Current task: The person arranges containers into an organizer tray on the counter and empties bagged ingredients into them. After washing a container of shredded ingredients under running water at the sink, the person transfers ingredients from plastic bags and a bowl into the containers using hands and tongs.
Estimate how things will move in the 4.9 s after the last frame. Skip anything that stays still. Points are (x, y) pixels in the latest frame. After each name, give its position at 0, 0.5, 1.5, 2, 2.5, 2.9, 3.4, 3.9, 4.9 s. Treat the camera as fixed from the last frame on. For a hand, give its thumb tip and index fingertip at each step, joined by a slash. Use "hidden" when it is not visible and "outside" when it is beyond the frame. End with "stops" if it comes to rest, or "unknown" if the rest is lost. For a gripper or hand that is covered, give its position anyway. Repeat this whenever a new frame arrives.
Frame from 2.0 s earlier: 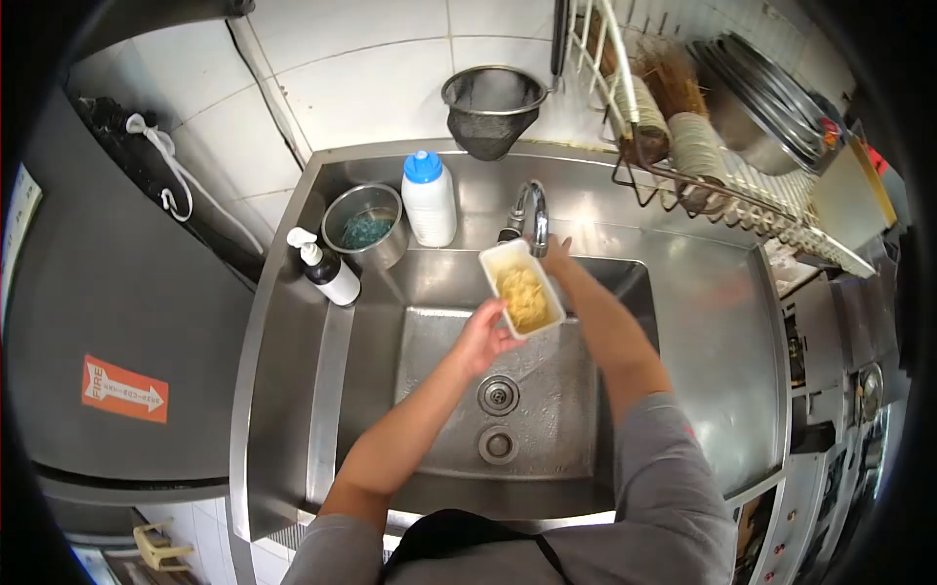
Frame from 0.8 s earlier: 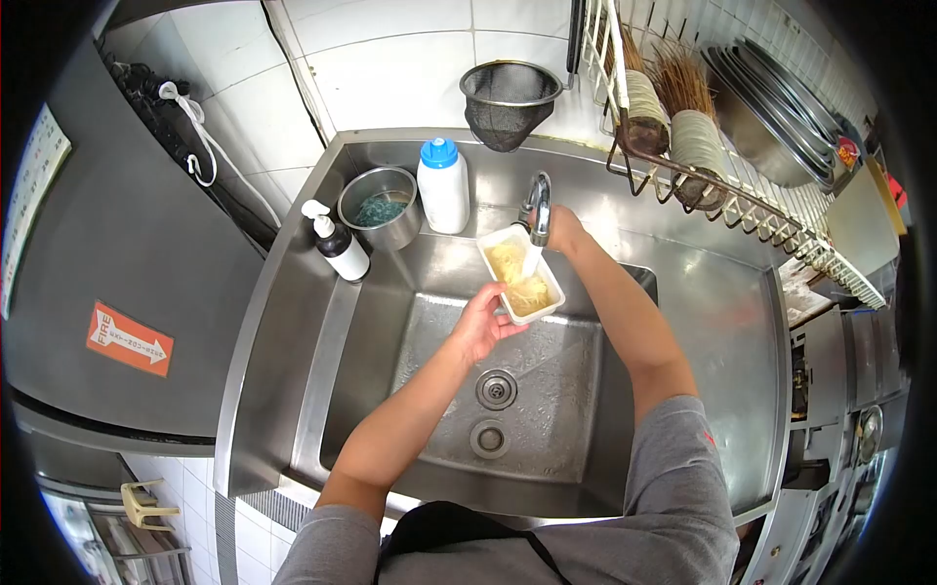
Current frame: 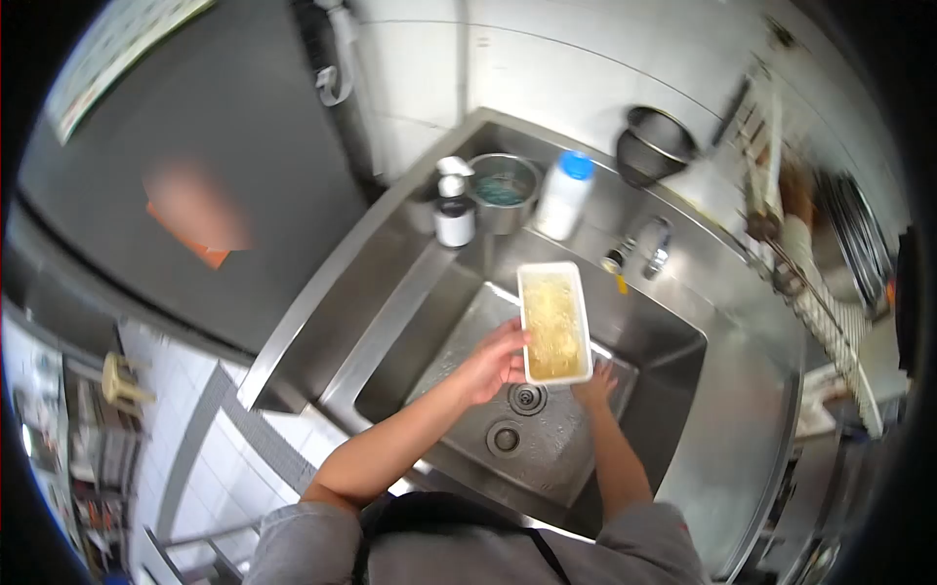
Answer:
white container of shredded ginger: (553, 323) (222, 462) (103, 472) (84, 486) (76, 491) (75, 509) hidden hidden hidden
left hand: (528, 335)/(540, 326) (192, 492)/(207, 461) (93, 483)/(101, 479) (76, 492)/(82, 491) (69, 496)/(76, 497) unknown
right hand: (574, 378)/(579, 363) (214, 490)/(214, 464) (86, 474)/(87, 470) (77, 436)/(77, 436) (61, 481)/(62, 484) unknown

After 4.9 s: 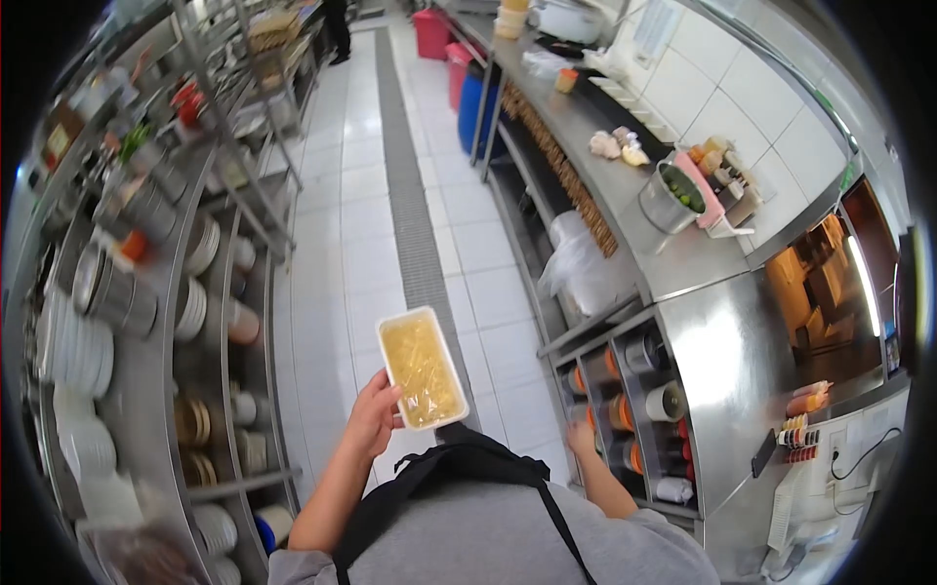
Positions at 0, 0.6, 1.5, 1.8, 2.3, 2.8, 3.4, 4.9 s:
white container of shredded ginger: (422, 369) (480, 117) (598, 67) (596, 78) (593, 69) stops
small plastic bag for orange-brown bits: (622, 137) (622, 137) (622, 137) (622, 137) (622, 137) (625, 137) (597, 112) (590, 108)
left hand: (398, 388)/(405, 366) (464, 103)/(468, 116) (498, 55)/(500, 60) (527, 47)/(530, 51) (540, 45)/(546, 49) (569, 63)/(576, 65) (596, 99)/(601, 99) (591, 95)/(591, 95)
right hand: (567, 431)/(571, 424) (493, 106)/(494, 109) (600, 64)/(601, 69) (600, 75)/(603, 79) (600, 71)/(604, 75) (632, 133)/(637, 132) (607, 100)/(610, 101) (593, 99)/(598, 99)

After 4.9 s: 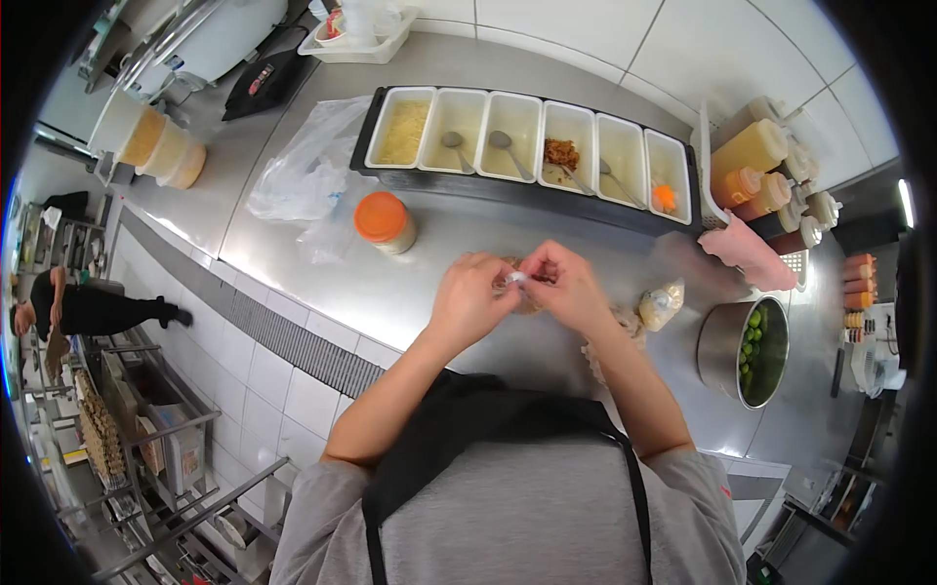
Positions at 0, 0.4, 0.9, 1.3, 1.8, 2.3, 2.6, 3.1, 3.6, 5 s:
small plastic bag for orange-brown bits: (520, 288) (517, 296) (609, 228) (604, 193) (604, 119) (548, 99) (536, 88) (517, 115) stops
left hand: (514, 288)/(508, 280) (510, 277)/(505, 267) (508, 194)/(480, 191) (535, 115)/(527, 113) (505, 147)/(513, 145) (518, 167)/(515, 169) (516, 165)/(513, 163) (491, 55)/(493, 56) (493, 62)/(499, 58) (513, 136)/(505, 130)
right hand: (523, 285)/(531, 275) (541, 277)/(539, 253) (639, 230)/(602, 204) (662, 185)/(617, 173) (651, 90)/(634, 85) (549, 72)/(560, 52) (517, 59)/(532, 37) (533, 128)/(536, 73) (549, 122)/(550, 98) (533, 61)/(531, 55)

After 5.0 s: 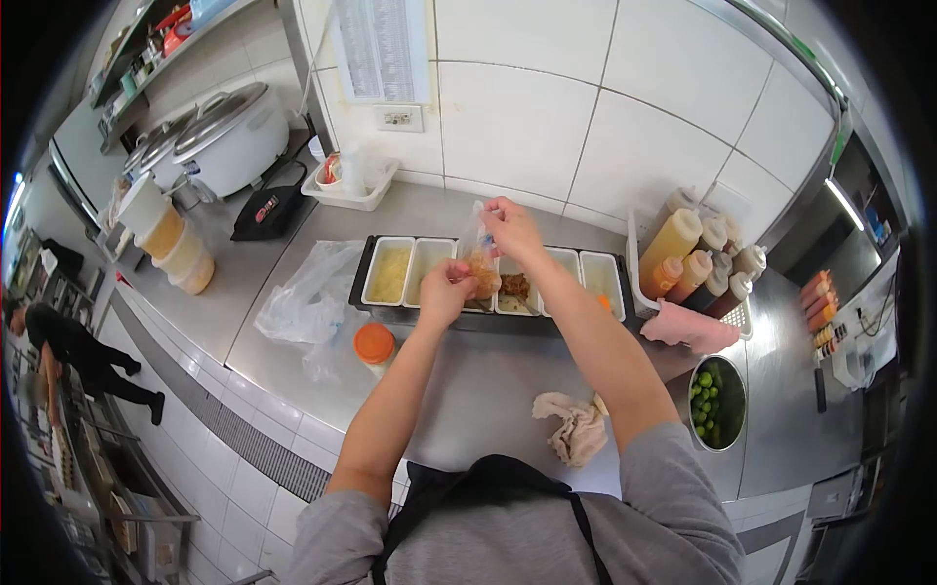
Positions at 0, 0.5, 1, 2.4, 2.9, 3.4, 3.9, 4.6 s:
small plastic bag for orange-brown bits: (477, 260) (465, 260) (468, 266) (473, 234) (476, 227) (528, 217) (423, 217) (316, 288)
small plastic bag for pale garlic: (600, 404) (600, 404) (600, 404) (600, 404) (600, 404) (600, 404) (600, 404) (618, 386)
left hand: (473, 276)/(467, 272) (460, 262)/(455, 254) (456, 232)/(446, 221) (340, 394)/(337, 392) (336, 401)/(333, 399) (339, 402)/(336, 400) (398, 273)/(307, 229) (281, 310)/(236, 300)
right hand: (484, 216)/(483, 210) (482, 208)/(482, 204) (474, 234)/(474, 229) (467, 238)/(479, 225) (479, 226)/(476, 215) (525, 216)/(517, 212) (425, 222)/(401, 223) (616, 364)/(616, 355)

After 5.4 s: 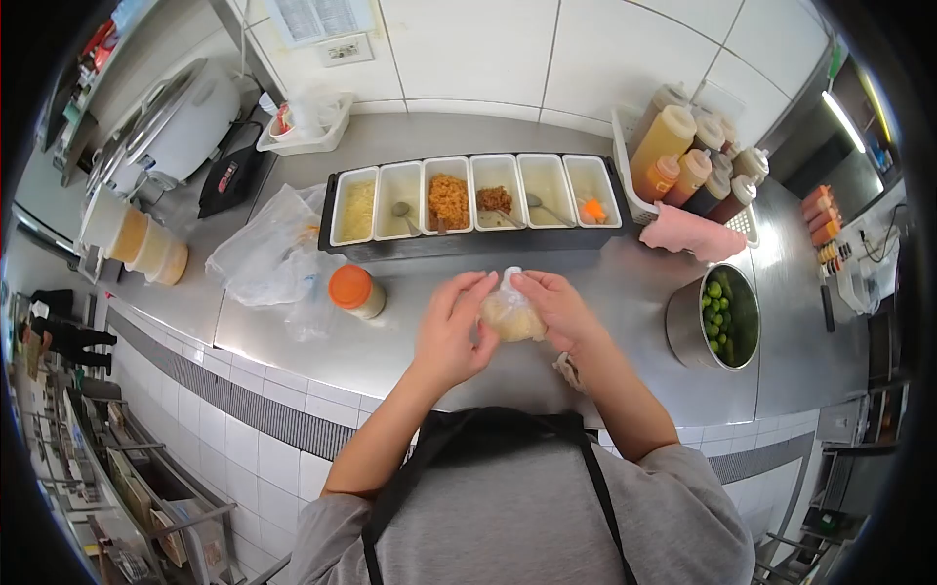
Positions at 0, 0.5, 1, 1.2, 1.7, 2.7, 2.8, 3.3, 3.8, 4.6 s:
small plastic bag for pale garlic: (511, 310) (468, 325) (456, 339) (465, 335) (433, 356) (443, 177) (443, 172) (391, 162) (372, 183) (357, 169)
left hand: (491, 319)/(499, 287) (456, 305)/(454, 295) (446, 306)/(443, 303) (446, 316)/(441, 317) (371, 261)/(369, 274) (368, 180)/(372, 180) (356, 176)/(353, 172) (393, 188)/(390, 179) (366, 183)/(364, 176) (327, 171)/(327, 169)
right hand: (514, 275)/(503, 286) (475, 311)/(466, 287) (466, 298)/(463, 297) (463, 299)/(457, 300) (466, 334)/(447, 316) (479, 130)/(480, 128) (483, 126)/(481, 124) (381, 139)/(400, 133) (390, 145)/(397, 147) (381, 108)/(389, 94)

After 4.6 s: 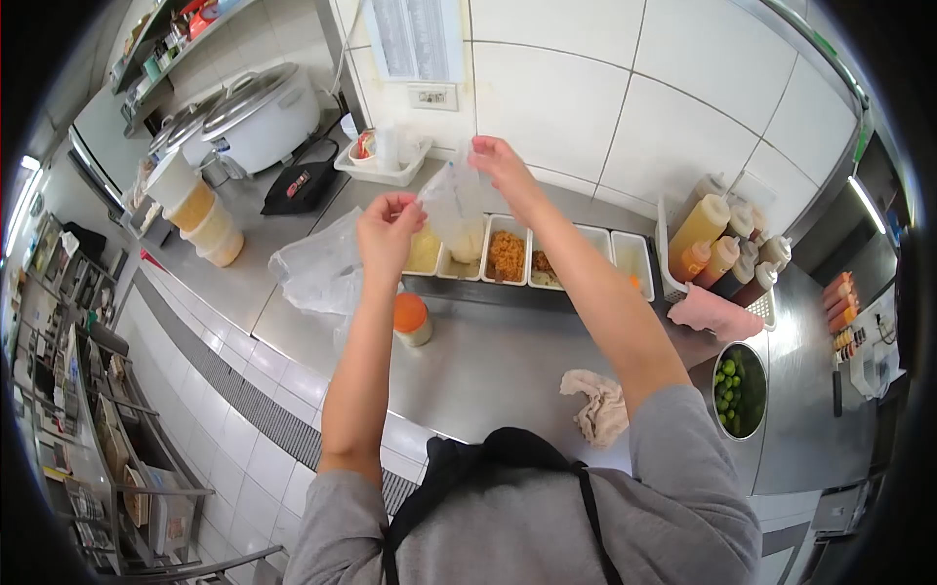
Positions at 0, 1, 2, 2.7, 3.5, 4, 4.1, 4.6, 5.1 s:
small plastic bag for orange-brown bits: (337, 268) (352, 244) (416, 453) outside hidden hidden hidden hidden hidden
small plastic bag for pale garlic: (457, 209) (482, 197) (616, 519) outside hidden hidden hidden hidden hidden
large crumpled clear plastic bag: (318, 271) (319, 269) (428, 464) outside hidden hidden hidden hidden hidden
left hand: (418, 204)/(417, 203) (353, 293)/(349, 236) (399, 455)/(406, 439) outside unknown
right hand: (472, 162)/(477, 150) (488, 188)/(491, 189) (636, 537)/(637, 511) unknown

